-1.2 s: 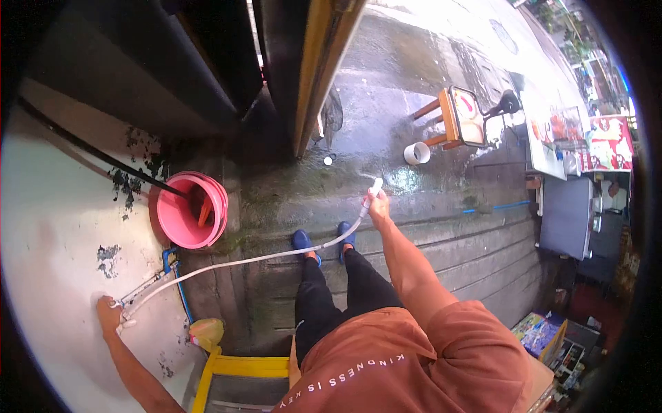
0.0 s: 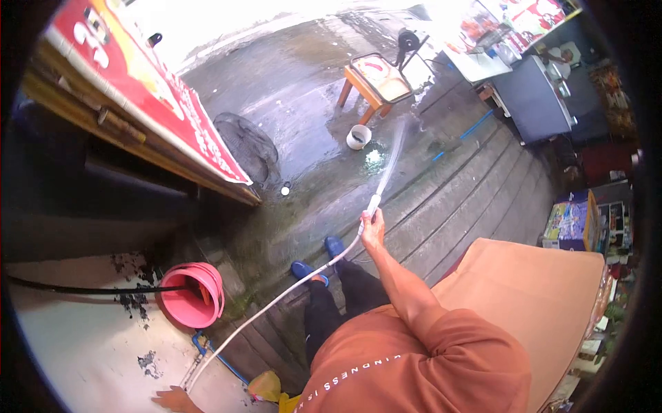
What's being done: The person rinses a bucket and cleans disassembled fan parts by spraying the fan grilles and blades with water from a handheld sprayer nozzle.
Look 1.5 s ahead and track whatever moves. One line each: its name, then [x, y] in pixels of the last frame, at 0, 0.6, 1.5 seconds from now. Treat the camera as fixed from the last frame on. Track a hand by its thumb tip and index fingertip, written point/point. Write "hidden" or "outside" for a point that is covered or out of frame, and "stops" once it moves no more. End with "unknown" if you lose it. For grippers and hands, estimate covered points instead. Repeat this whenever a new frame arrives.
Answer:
white handheld sprayer nozzle: [372, 206] [402, 207] [412, 220]
white flexible hose: [273, 304] [306, 311] [317, 310]
left hand: [173, 386]/[153, 388] [244, 365]/[241, 369] [254, 355]/[250, 360]
right hand: [364, 211]/[367, 211] [395, 213]/[399, 209] [406, 224]/[408, 221]

